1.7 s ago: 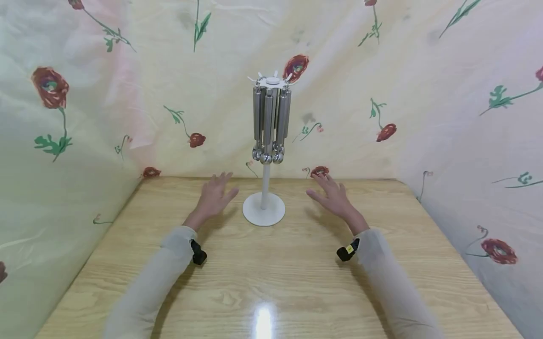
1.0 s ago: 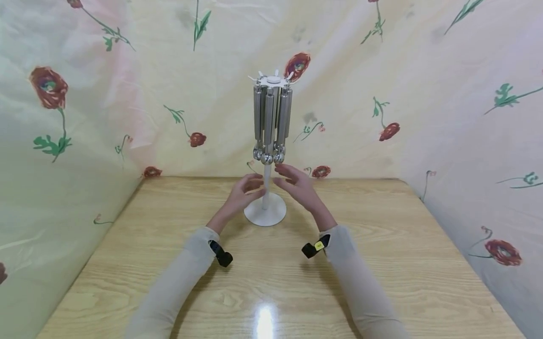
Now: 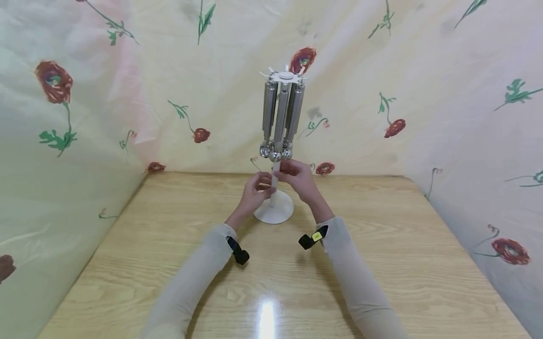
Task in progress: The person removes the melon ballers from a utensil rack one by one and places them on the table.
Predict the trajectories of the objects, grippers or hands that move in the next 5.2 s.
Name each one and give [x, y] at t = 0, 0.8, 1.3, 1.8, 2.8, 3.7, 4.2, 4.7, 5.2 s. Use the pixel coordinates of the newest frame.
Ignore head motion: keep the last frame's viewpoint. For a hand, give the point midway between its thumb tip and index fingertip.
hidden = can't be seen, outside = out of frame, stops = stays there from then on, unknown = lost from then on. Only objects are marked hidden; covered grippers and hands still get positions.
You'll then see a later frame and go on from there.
white utensil rack: [279, 149] [313, 150] [321, 150] stops
steel melon baller: [280, 123] [321, 123] [327, 124] [326, 123] [327, 122] [328, 122] [329, 121] [317, 121] [281, 148]
small steel melon baller: [266, 120] [307, 120] [314, 120] stops
steel melon baller: [293, 124] [331, 124] [340, 124] stops
left hand: [283, 183] [312, 185] [319, 184] [320, 184] [312, 134] [335, 130] [335, 127] [323, 129] [289, 154]
right hand: [284, 169] [316, 172] [323, 171] [323, 171] [322, 171] [322, 175] stops

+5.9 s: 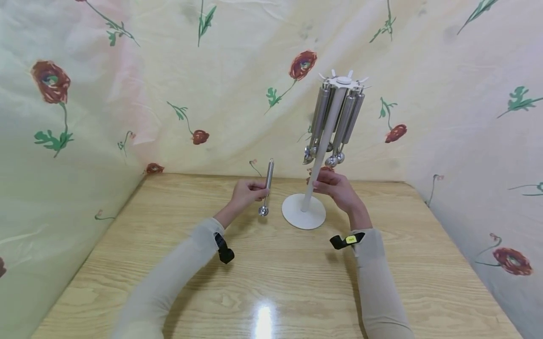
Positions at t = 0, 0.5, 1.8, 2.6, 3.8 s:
steel melon baller: [267, 187] [268, 196] stops
left hand: [277, 189] [276, 196] [278, 195] [316, 136] [327, 129]

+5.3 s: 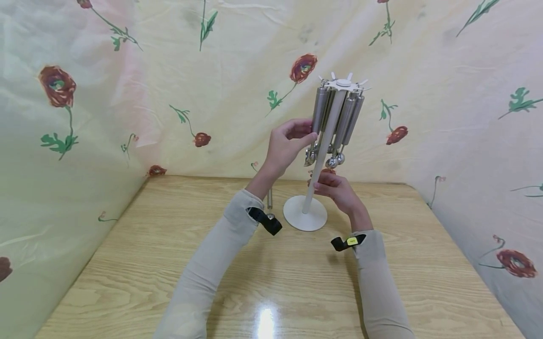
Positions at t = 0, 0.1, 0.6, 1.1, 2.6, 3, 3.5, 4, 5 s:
small steel melon baller: [316, 124] [315, 123] [295, 131] [273, 152] [257, 197] [259, 198] [261, 199] stops
left hand: [324, 128] [322, 128] [305, 136] [283, 154] [267, 196] [269, 197] [271, 198] [271, 199] [265, 190]

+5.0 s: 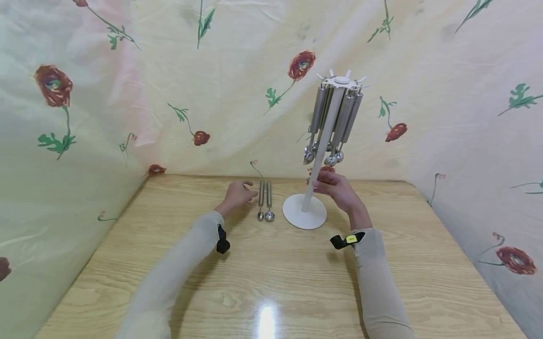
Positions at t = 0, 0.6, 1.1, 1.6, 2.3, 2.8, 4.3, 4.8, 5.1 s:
large steel melon baller: [316, 123] [316, 123] [316, 123] [316, 123] [316, 123] [315, 121] [276, 145] [260, 164] [254, 174]
left hand: [264, 189] [275, 159] [298, 122] [321, 114] [326, 115] [326, 113] [285, 139] [270, 157] [263, 168]

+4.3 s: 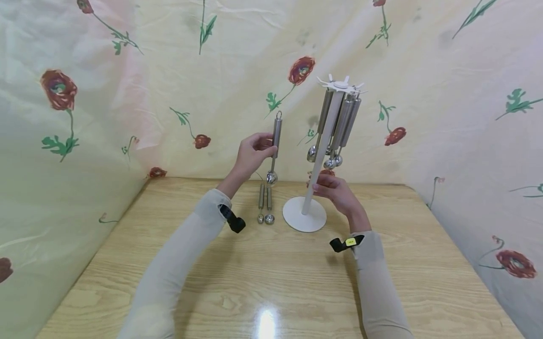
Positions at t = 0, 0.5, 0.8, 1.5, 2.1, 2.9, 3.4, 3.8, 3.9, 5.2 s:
large steel melon baller: [276, 148] [260, 167] [254, 177] [253, 191] [252, 195] [253, 200] stops
left hand: [284, 142] [270, 160] [263, 171] [262, 180] [260, 182] [261, 189] [259, 191] [261, 191] [262, 192] [288, 155]

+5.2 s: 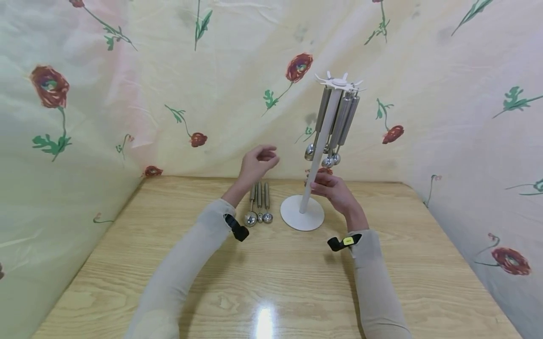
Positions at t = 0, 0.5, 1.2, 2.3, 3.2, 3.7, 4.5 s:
steel melon baller: [338, 130] [338, 130] [338, 130] [338, 130] [335, 133] [306, 143] [261, 158]
left hand: [286, 154] [331, 133] [345, 129] [347, 129] [342, 134] [315, 141] [271, 157]

